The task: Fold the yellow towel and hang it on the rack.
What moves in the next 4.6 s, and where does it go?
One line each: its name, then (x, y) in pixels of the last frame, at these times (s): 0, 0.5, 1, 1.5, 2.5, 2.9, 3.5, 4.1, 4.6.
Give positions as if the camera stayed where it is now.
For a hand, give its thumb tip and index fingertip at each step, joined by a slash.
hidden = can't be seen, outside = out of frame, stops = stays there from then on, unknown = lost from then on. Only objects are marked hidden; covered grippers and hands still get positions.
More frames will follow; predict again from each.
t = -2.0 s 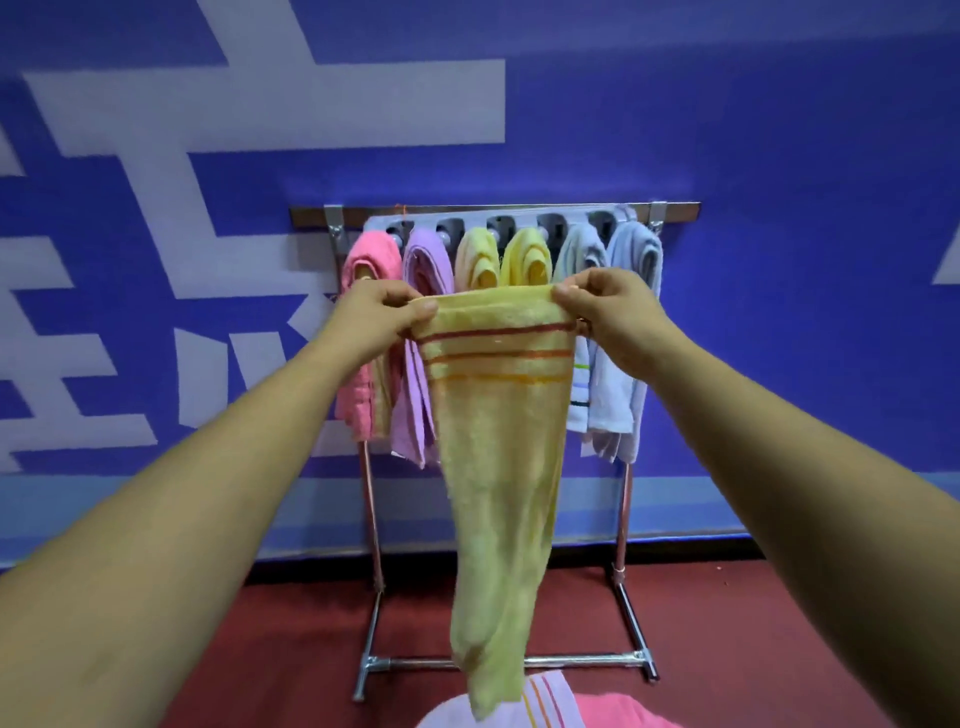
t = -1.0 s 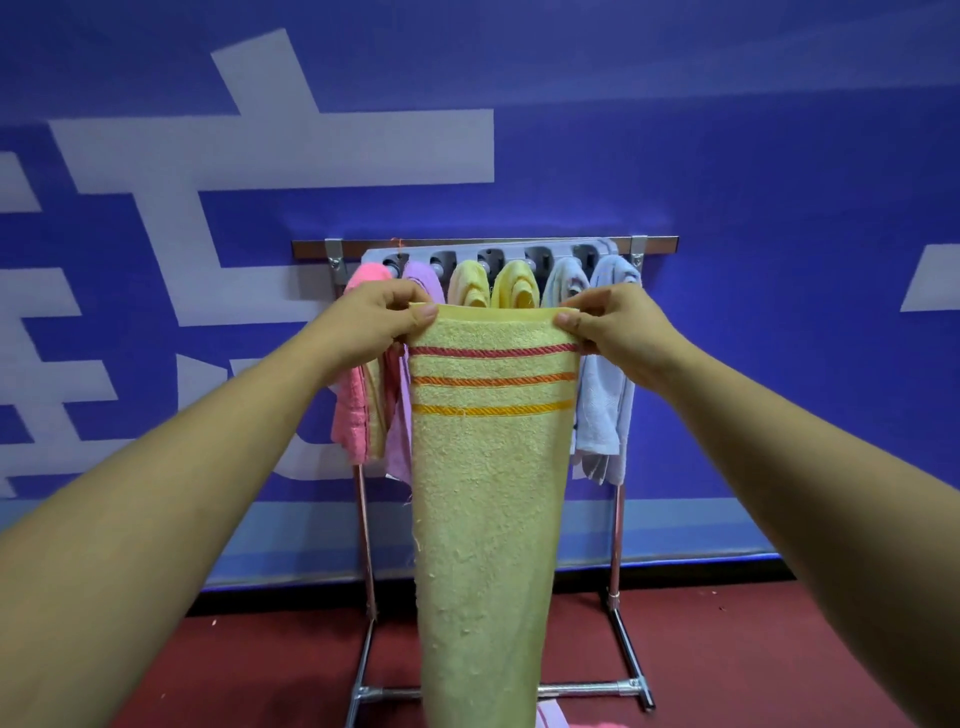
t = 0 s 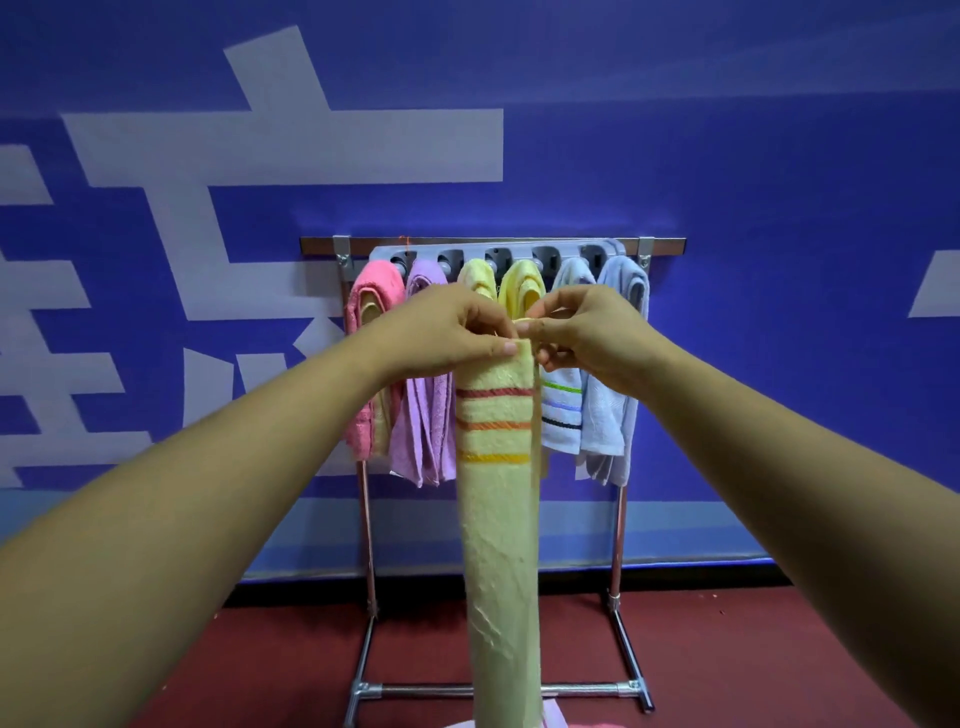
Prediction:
yellow striped towel: (499, 533) (478, 516) (508, 514) (519, 501) (530, 497) (520, 492) (515, 497) (537, 500) (497, 509)
left hand: (515, 342)/(518, 352) (504, 320)/(497, 325) (507, 334)/(499, 342) (518, 303)/(507, 300) (505, 336)/(508, 331) (485, 328)/(494, 334) (515, 352)/(516, 349) (506, 380)/(512, 376) (488, 377)/(498, 371)
right hand: (517, 331)/(526, 328) (504, 333)/(502, 328) (542, 330)/(536, 327) (516, 362)/(510, 369) (554, 328)/(522, 358) (530, 374)/(523, 379) (534, 366)/(521, 383) (544, 351)/(526, 368) (525, 380)/(517, 384)

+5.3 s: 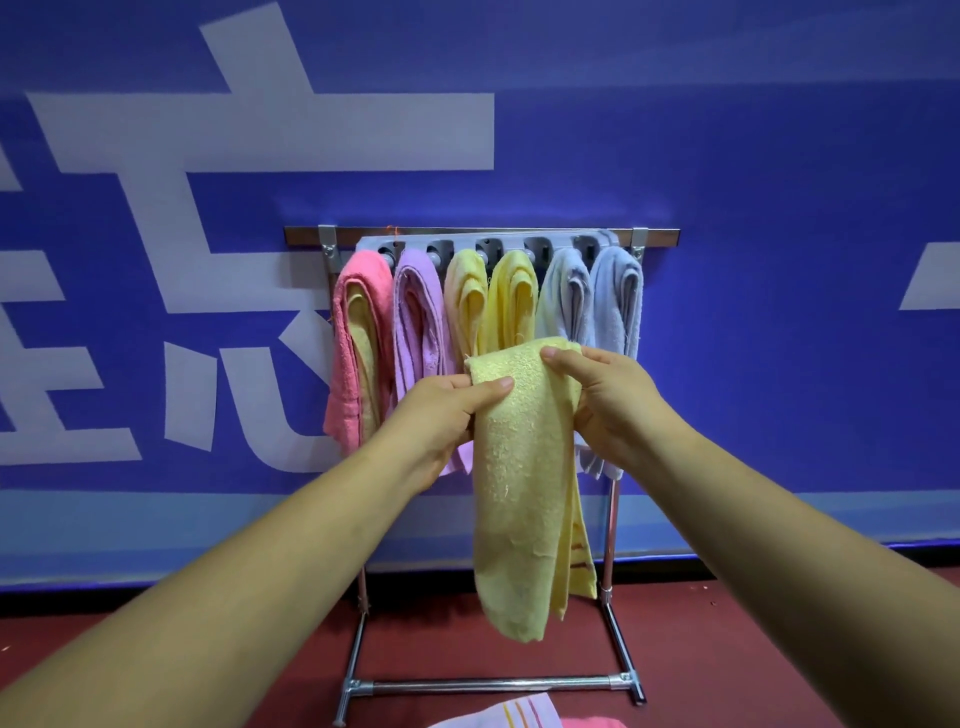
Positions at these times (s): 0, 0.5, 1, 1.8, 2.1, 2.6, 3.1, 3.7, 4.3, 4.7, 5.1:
yellow striped towel: (525, 483) (472, 453) (491, 412) (468, 330) (468, 345) (468, 335) (467, 341) (471, 341) (469, 340) (465, 338) (466, 400)
left hand: (511, 384)/(515, 391) (506, 338)/(517, 338) (477, 341)/(489, 347) (453, 264)/(453, 266) (453, 258)/(444, 255) (470, 278)/(476, 255) (464, 330)/(465, 274) (471, 380)/(449, 345) (429, 389)/(433, 395) (463, 405)/(447, 385) (448, 512)/(441, 500)
right hand: (541, 357)/(531, 363) (521, 318)/(503, 316) (499, 316)/(496, 334) (483, 240)/(490, 251) (484, 253)/(485, 254) (478, 290)/(463, 274) (492, 304)/(479, 266) (481, 370)/(490, 372) (505, 374)/(504, 377) (480, 407)/(484, 376) (495, 497)/(493, 466)

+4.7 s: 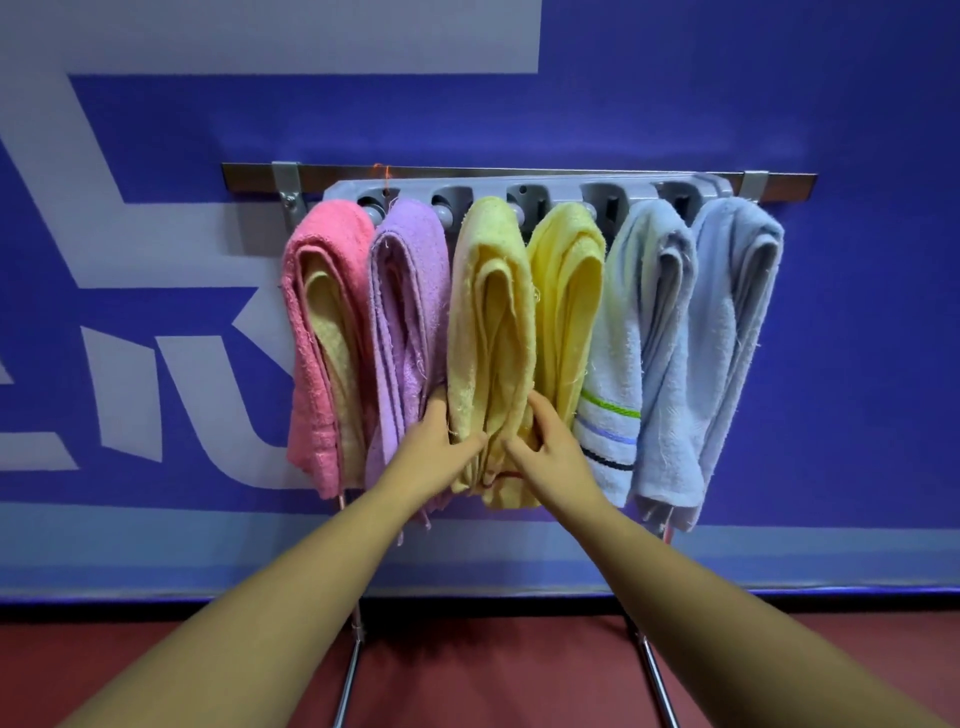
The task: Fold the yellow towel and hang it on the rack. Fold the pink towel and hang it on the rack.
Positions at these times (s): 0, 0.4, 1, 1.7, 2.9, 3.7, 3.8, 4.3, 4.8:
yellow striped towel: (490, 348) (491, 451) stops
left hand: (482, 433)/(459, 401) (457, 582)/(449, 557) outside outside (450, 721)/outside outside outside outside outside
right hand: (508, 440)/(513, 391) (526, 570)/(523, 517) outside outside (484, 716)/outside outside outside (529, 702)/(512, 712) outside

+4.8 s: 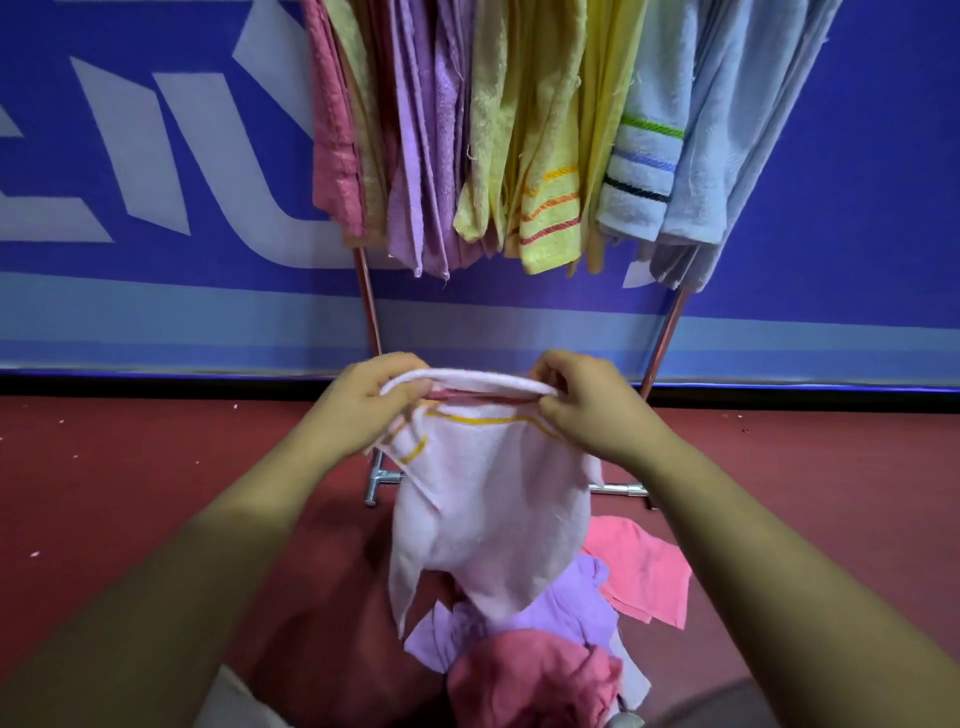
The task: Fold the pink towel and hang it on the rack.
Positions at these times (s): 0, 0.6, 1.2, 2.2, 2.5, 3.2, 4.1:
pale pink striped towel: (487, 483) (459, 462) (465, 473) (460, 484) (459, 485) (482, 475) (637, 253)
left hand: (429, 383)/(432, 391) (399, 364)/(396, 383) (393, 388)/(393, 397) (470, 397)/(466, 404) (477, 392)/(468, 403) (438, 419)/(421, 427) outside
right hand: (550, 404)/(535, 394) (567, 391)/(561, 364) (588, 375)/(585, 380) (539, 371)/(556, 357) (516, 380)/(502, 385) (548, 368)/(549, 377) outside

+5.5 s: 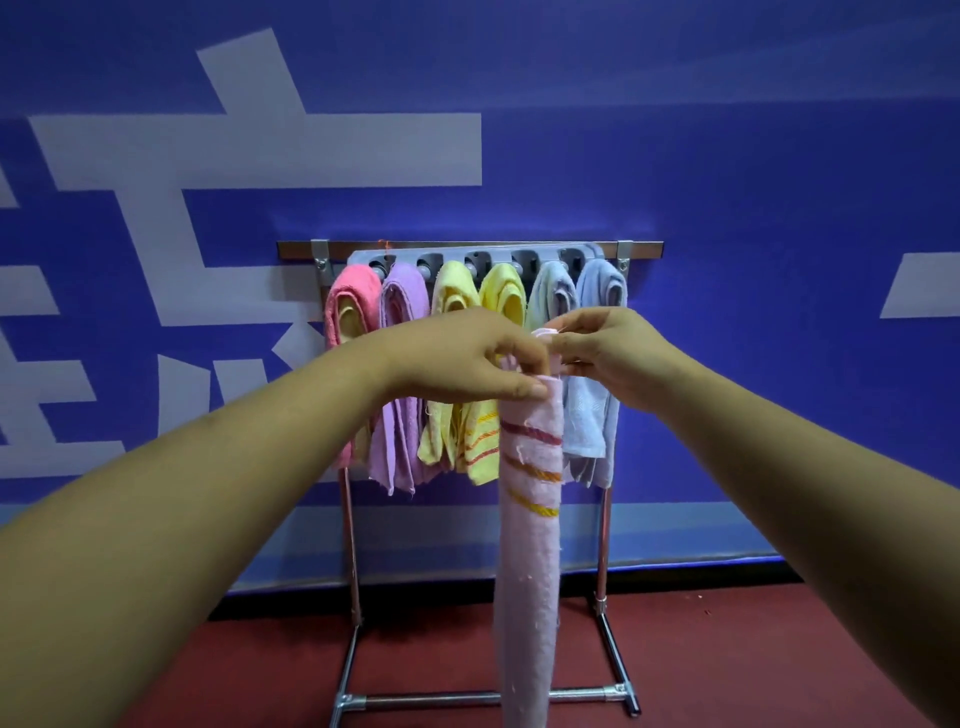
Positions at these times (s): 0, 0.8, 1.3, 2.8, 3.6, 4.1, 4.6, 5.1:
pale pink striped towel: (530, 525) (465, 529) (480, 521) (506, 517) (502, 503) (522, 466) (555, 424) (560, 348)
left hand: (546, 387)/(538, 395) (495, 355)/(483, 364) (478, 340)/(457, 340) (496, 491)/(499, 482) (518, 424)/(533, 418) (542, 360)/(564, 361) (552, 349)/(562, 360) (551, 257)/(552, 243)
right hand: (539, 346)/(541, 341) (499, 350)/(493, 350) (521, 323)/(510, 324) (601, 335)/(611, 335) (513, 413)/(531, 429) (574, 372)/(558, 387) (602, 312)/(612, 323) (596, 242)/(605, 262)

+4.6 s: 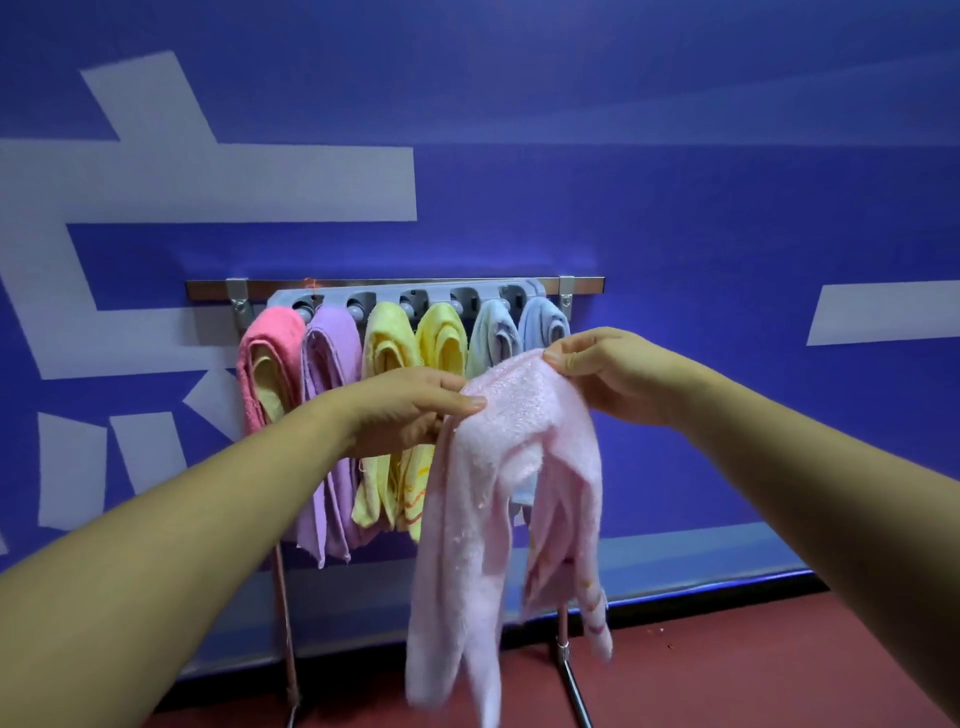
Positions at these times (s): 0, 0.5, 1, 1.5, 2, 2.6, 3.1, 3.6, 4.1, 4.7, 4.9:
pale pink striped towel: (495, 488) (503, 389) (494, 395) (495, 406) (494, 411) (495, 483) stops
left hand: (486, 408)/(499, 418) (488, 299)/(487, 285) (474, 299)/(470, 303) (488, 322)/(489, 321) (511, 361)/(501, 341) (481, 538)/(479, 523) outside outside outside outside (401, 691)/(389, 702)
right hand: (540, 363)/(551, 377) (534, 283)/(544, 303) (518, 288)/(524, 285) (522, 328)/(507, 322) (526, 373)/(504, 352) (517, 505)/(511, 488) (485, 720)/(494, 706) outside outside outside (420, 678)/(427, 678)

